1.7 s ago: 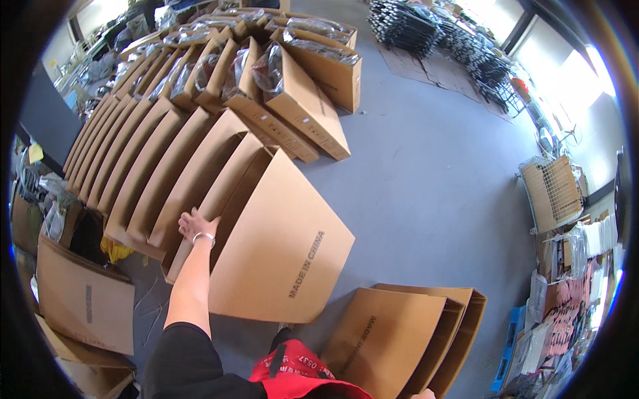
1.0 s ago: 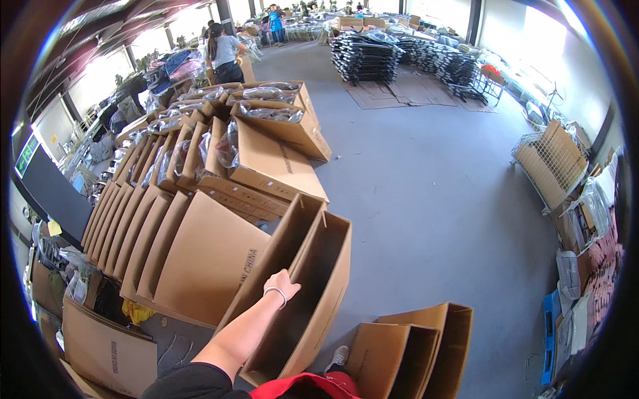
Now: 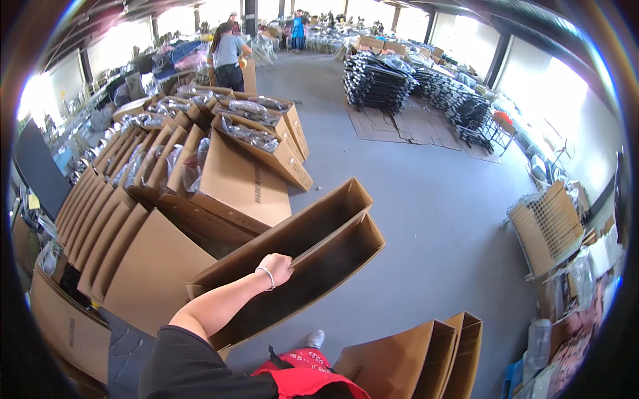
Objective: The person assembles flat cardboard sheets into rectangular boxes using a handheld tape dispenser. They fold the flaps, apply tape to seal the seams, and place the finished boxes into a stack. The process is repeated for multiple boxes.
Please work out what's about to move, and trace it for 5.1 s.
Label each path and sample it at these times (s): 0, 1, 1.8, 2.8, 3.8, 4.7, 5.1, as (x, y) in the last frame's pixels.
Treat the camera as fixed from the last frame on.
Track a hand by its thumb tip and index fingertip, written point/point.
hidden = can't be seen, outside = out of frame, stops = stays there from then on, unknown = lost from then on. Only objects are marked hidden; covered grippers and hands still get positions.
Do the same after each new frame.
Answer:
pair of open cardboard boxes: (288, 264) (368, 181) (370, 102) (313, 56) (306, 43) (333, 45) (333, 46)
pair of open cardboard boxes: (414, 359) (467, 230) (427, 113) (350, 57) (335, 46) (346, 48) (346, 50)
blue and orange tape dispenser: hidden hidden (451, 118) (362, 53) (344, 40) (348, 48) (350, 49)
left hand: (293, 268)/(283, 268) (369, 185)/(355, 186) (374, 105)/(369, 108) (313, 54)/(312, 56) (303, 41)/(301, 41) (333, 49)/(332, 50) (334, 50)/(332, 51)
right hand: outside (487, 272)/(490, 281) (442, 121)/(446, 123) (356, 54)/(361, 57) (336, 41)/(339, 43) (343, 46)/(346, 48) (345, 47)/(347, 49)

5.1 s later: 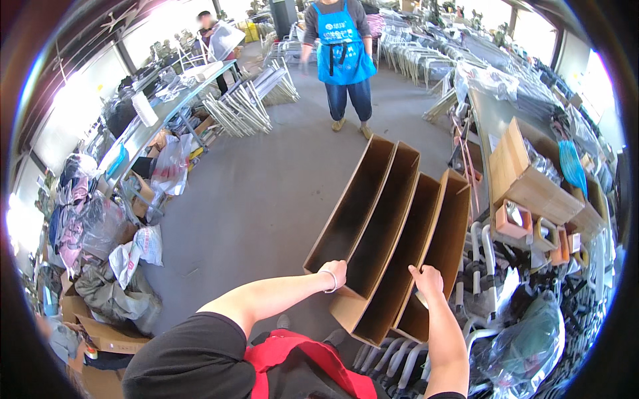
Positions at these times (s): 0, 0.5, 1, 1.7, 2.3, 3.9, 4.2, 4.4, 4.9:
pair of open cardboard boxes: (364, 219) (368, 226) (375, 229) (374, 229) (372, 223) hidden hidden hidden hidden
pair of open cardboard boxes: (417, 257) (432, 242) (432, 242) (432, 242) (432, 242) hidden hidden hidden hidden
blue and orange tape dispenser: (423, 297) (427, 281) (452, 277) (438, 305) (425, 325) (154, 370) (145, 368) (137, 379) hidden
left hand: (342, 275)/(338, 271) (348, 275)/(346, 244) (365, 266)/(380, 243) (368, 268)/(374, 237) (330, 272)/(326, 250) unknown
right hand: (411, 267)/(419, 276) (421, 284)/(424, 275) (463, 295)/(460, 293) (450, 314)/(462, 309) (447, 329)/(433, 315) (137, 348)/(154, 366) (131, 347)/(143, 368) (122, 359)/(136, 378) unknown

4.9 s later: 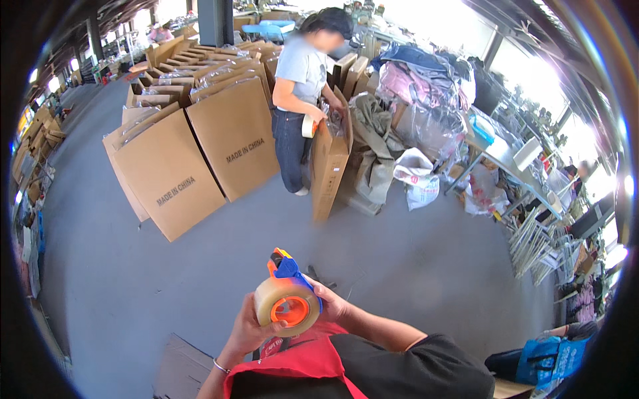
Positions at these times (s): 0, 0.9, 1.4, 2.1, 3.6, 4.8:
blue and orange tape dispenser: (287, 296) (96, 214) (77, 194) (56, 160) (100, 82) (150, 55)
left hand: (285, 325)/(269, 295) (93, 222)/(92, 219) (68, 204)/(71, 195) (52, 164)/(53, 161) (97, 83)/(101, 82) (155, 53)/(158, 54)
right hand: (315, 287)/(283, 277) (98, 214)/(98, 214) (75, 199)/(78, 197) (56, 159)/(58, 158) (98, 83)/(104, 81) (148, 54)/(152, 55)

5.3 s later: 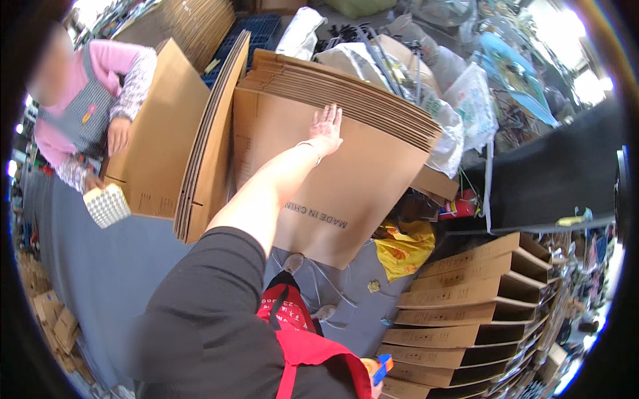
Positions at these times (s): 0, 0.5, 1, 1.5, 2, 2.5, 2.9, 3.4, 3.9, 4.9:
blue and orange tape dispenser: (375, 370) (378, 339) (433, 354) outside outside outside outside outside outside outside
foldable cardboard box blank: (319, 175) (323, 176) (296, 229) (263, 290) (241, 331) (229, 324) (237, 335) (273, 378) (270, 367) (260, 374)
left hand: (340, 141)/(336, 109) (326, 141)/(327, 123) (311, 242)/(307, 239) (287, 373)/(284, 370) (178, 300)/(167, 286) (176, 237)/(177, 227) (181, 212)/(187, 206) (192, 330)/(202, 330) (179, 338)/(188, 319) (208, 366)/(221, 367)
right hand: (365, 377)/(372, 373) (373, 346)/(378, 343) (438, 362)/(443, 353) outside outside outside outside outside outside outside

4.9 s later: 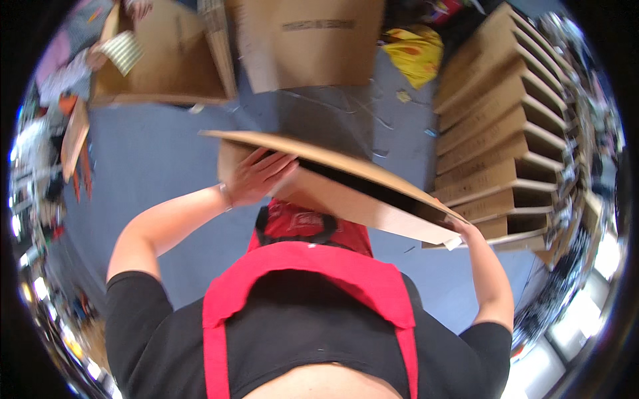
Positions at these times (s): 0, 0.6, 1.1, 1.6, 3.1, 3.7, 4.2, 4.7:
blue and orange tape dispenser: (454, 237) (369, 127) (402, 161) (424, 168) (405, 237) (407, 230) (407, 220) (401, 213)
foldable cardboard box blank: (339, 188) (306, 177) (323, 160) (316, 180) (336, 161) (336, 161) (336, 161) (338, 167)
left hand: (274, 179)/(292, 164) (280, 191)/(289, 155) (275, 190)/(289, 151) (277, 193)/(313, 173) (424, 201)/(414, 210) (414, 192)/(412, 198) (410, 169)/(408, 174) (400, 131)/(394, 131)
right hand: (439, 211)/(431, 213) (378, 173)/(358, 156) (369, 192)/(367, 172) (442, 187)/(456, 166) (386, 258)/(429, 245) (387, 255)/(423, 237) (386, 251)/(412, 232) (390, 236)/(406, 216)

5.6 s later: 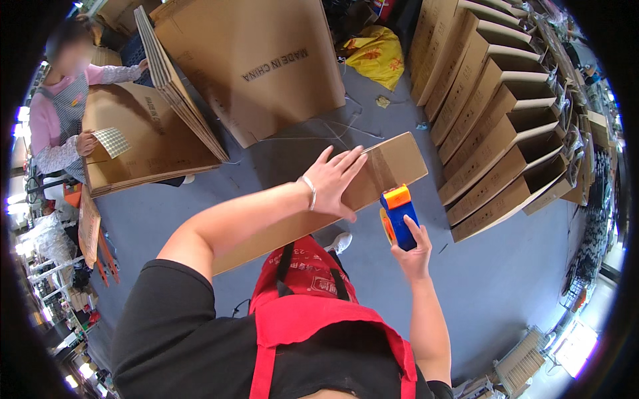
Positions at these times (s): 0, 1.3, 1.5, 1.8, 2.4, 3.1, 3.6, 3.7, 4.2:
blue and orange tape dispenser: (398, 216) (456, 203) (458, 191) (455, 173) (442, 168) (453, 183) (361, 244) (325, 239) (307, 257)
foldable cardboard box blank: (319, 204) (337, 205) (354, 191) (354, 191) (328, 195) (296, 188) (294, 198) stops
left hand: (351, 213)/(364, 153) (390, 178)/(380, 169) (421, 189)/(426, 191) (404, 184)/(406, 185) (410, 198)/(399, 166) (430, 203)/(408, 189) (345, 197)/(349, 208) (313, 192)/(316, 203) (294, 153)/(294, 165)
right hand: (394, 243)/(404, 217) (469, 228)/(462, 201) (478, 213)/(466, 191) (479, 186)/(462, 175) (467, 174)/(448, 167) (455, 193)/(450, 172) (348, 277)/(361, 249) (316, 274)/(326, 245) (297, 286)/(306, 264)

